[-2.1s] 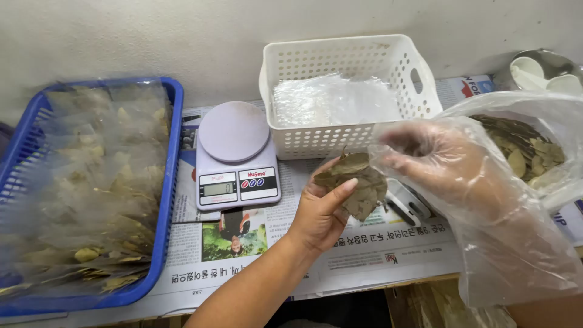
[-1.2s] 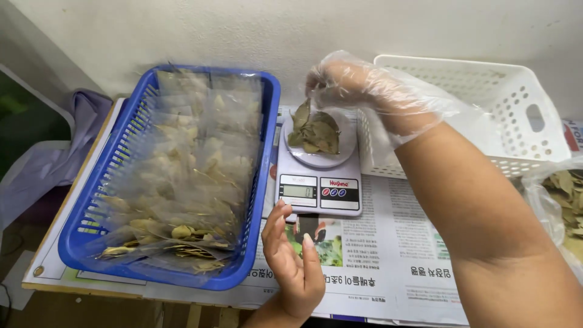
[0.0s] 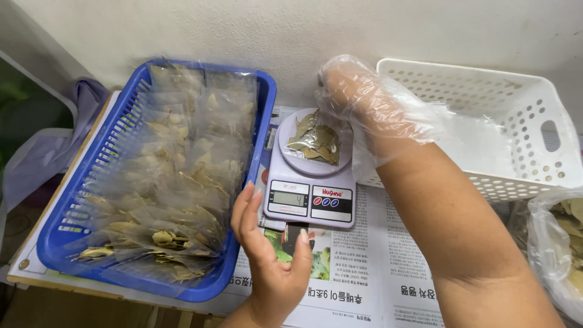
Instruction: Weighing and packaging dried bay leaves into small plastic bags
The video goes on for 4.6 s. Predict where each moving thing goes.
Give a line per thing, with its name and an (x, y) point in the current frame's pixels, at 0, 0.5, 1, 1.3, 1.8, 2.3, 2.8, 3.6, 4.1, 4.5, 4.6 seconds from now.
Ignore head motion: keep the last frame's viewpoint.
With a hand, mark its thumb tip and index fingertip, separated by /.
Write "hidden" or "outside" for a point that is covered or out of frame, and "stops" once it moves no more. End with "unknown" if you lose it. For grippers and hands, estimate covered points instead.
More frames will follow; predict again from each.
small clear bag filled with bay leaves: (315, 138) (312, 138) (315, 137) (317, 133) (409, 235) (428, 230) (426, 232) (429, 237) (432, 231) (389, 202) (367, 174)
small pinch of bay leaves: hidden hidden hidden hidden hidden hidden outside (484, 227) (452, 221) hidden hidden
left hand: (298, 237)/(259, 198) (287, 210)/(281, 170) (326, 200)/(307, 163) (322, 192)/(285, 162) (379, 241)/(369, 223) (412, 242)/(399, 221) (408, 243)/(397, 223) (419, 250)/(411, 231) (411, 242)/(400, 223) (369, 253)/(343, 208) (345, 251)/(316, 212)
right hand: (324, 91)/(328, 102) (320, 83)/(330, 92) (324, 106)/(313, 94) (327, 108)/(307, 76) (436, 224)/(440, 184) outside outside (521, 213)/(503, 224) (483, 214)/(486, 214) (412, 179)/(415, 200) (384, 145)/(380, 156)

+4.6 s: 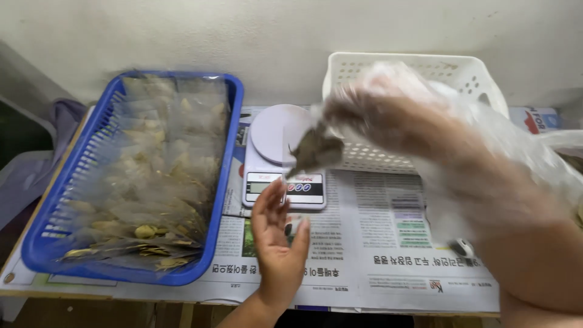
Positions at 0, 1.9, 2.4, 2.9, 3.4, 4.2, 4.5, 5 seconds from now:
small clear bag filled with bay leaves: (315, 149) (292, 140) (290, 136) (288, 134) (309, 180) (266, 166) (185, 96) (128, 50)
left hand: (306, 222)/(276, 189) (321, 205)/(300, 170) (314, 199)/(296, 171) (318, 196)/(297, 164) (299, 197)/(254, 172) (160, 206)/(144, 170) (100, 116)/(130, 95) (137, 139)/(144, 130)
right hand: (325, 121)/(325, 132) (283, 115)/(280, 102) (277, 124)/(289, 120) (268, 112)/(278, 104) (326, 158)/(326, 165) (294, 161)/(269, 159) (231, 98)/(223, 92) (154, 51)/(152, 49)

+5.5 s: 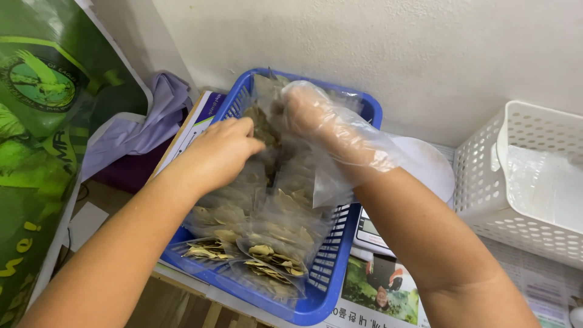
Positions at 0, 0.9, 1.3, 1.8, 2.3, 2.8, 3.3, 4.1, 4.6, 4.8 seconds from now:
small clear plastic bag: hidden hidden hidden hidden hidden hidden outside (541, 274) (520, 287) (490, 264)
left hand: (245, 150)/(250, 157) (269, 140)/(278, 111) (394, 138)/(453, 95) (537, 192)/(518, 139) (566, 197)/(546, 162) outside outside (520, 277)/(494, 287) (497, 286)/(487, 278) (481, 271)/(474, 272)
right hand: (282, 115)/(280, 115) outside outside outside outside outside outside outside/(576, 298) outside/(565, 300) outside

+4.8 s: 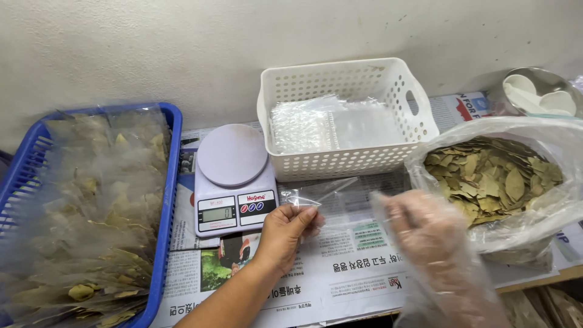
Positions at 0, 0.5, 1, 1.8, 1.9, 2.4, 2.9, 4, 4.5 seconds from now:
small clear plastic bag: (321, 200) (335, 202) (338, 202) (395, 202) (402, 200) (421, 197) (436, 185) (432, 196) (339, 201)
handful of dried bay leaves: hidden hidden (482, 162) (504, 154) (495, 150) (491, 147) (496, 150) (435, 194) (337, 202)
left hand: (315, 209)/(312, 212) (319, 206)/(314, 211) (323, 209)/(324, 215) (382, 193)/(376, 195) (387, 192)/(381, 193) (407, 193)/(404, 190) (427, 183)/(418, 180) (392, 191)/(401, 182) (309, 181)/(315, 191)
right hand: (384, 203)/(394, 214) (485, 79)/(457, 120) (492, 151)/(482, 147) (574, 172)/(548, 157) (560, 168)/(538, 155) (582, 164)/(534, 142) (571, 172)/(536, 148) (471, 189)/(462, 182) (383, 204)/(383, 189)

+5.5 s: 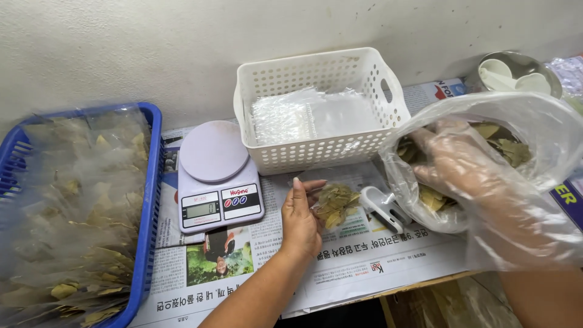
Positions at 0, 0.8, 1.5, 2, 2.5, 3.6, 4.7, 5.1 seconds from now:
small clear plastic bag: (334, 202) (340, 201) (336, 200) (335, 199) (332, 196) (328, 188) (324, 191) (338, 202)
bunch of dried bay leaves: hidden (480, 132) (422, 139) (394, 141) (345, 164) (330, 168) (314, 185) (326, 181)
left hand: (295, 182)/(321, 183) (297, 180)/(323, 181) (293, 180)/(321, 180) (290, 178)/(319, 179) (292, 177)/(315, 173) (325, 185)/(319, 166) (350, 209)/(345, 180) (341, 194)/(346, 181)
right hand: (415, 166)/(420, 128) (468, 132)/(490, 141) (431, 139)/(448, 142) (396, 140)/(407, 149) (351, 162)/(361, 166) (360, 155)/(348, 143) (344, 206)/(320, 184) (358, 207)/(340, 185)

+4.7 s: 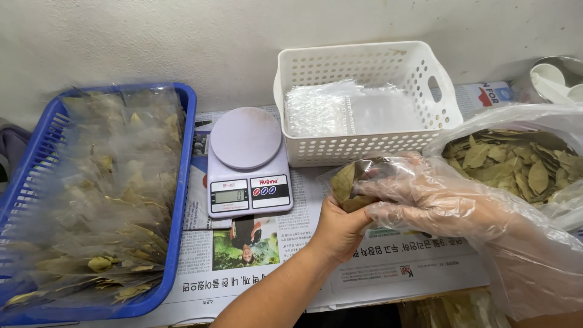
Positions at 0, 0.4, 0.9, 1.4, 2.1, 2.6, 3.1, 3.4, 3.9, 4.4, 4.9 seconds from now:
small clear plastic bag: (360, 190) (372, 201) (372, 200) (320, 198) (318, 203) (329, 210) (328, 209) (329, 205) (303, 198) (305, 198) (305, 190)
bunch of dried bay leaves: (350, 182) (360, 179) (363, 170) (301, 177) (298, 178) (314, 183) (313, 183) (311, 182) (281, 175) (285, 176) (279, 174)
single dried bay leaf: hidden hidden hidden (369, 191) (375, 174) (380, 160) (374, 173) (342, 184) hidden hidden hidden
left hand: (388, 210)/(381, 180) (375, 194)/(379, 180) (379, 199)/(378, 180) (319, 195)/(313, 176) (309, 190)/(318, 179) (322, 204)/(328, 189) (317, 204)/(326, 186) (317, 203)/(325, 182) (287, 188)/(308, 172) (291, 191)/(308, 173) (289, 190)/(297, 175)
right hand: (384, 206)/(354, 181) (397, 209)/(375, 184) (401, 199)/(374, 182) (386, 177)/(384, 171) (356, 197)/(356, 184) (391, 153)/(404, 135) (385, 168)/(398, 149) (363, 164)/(361, 152) (351, 197)/(345, 186) (298, 217)/(302, 206) (371, 159)/(372, 161)

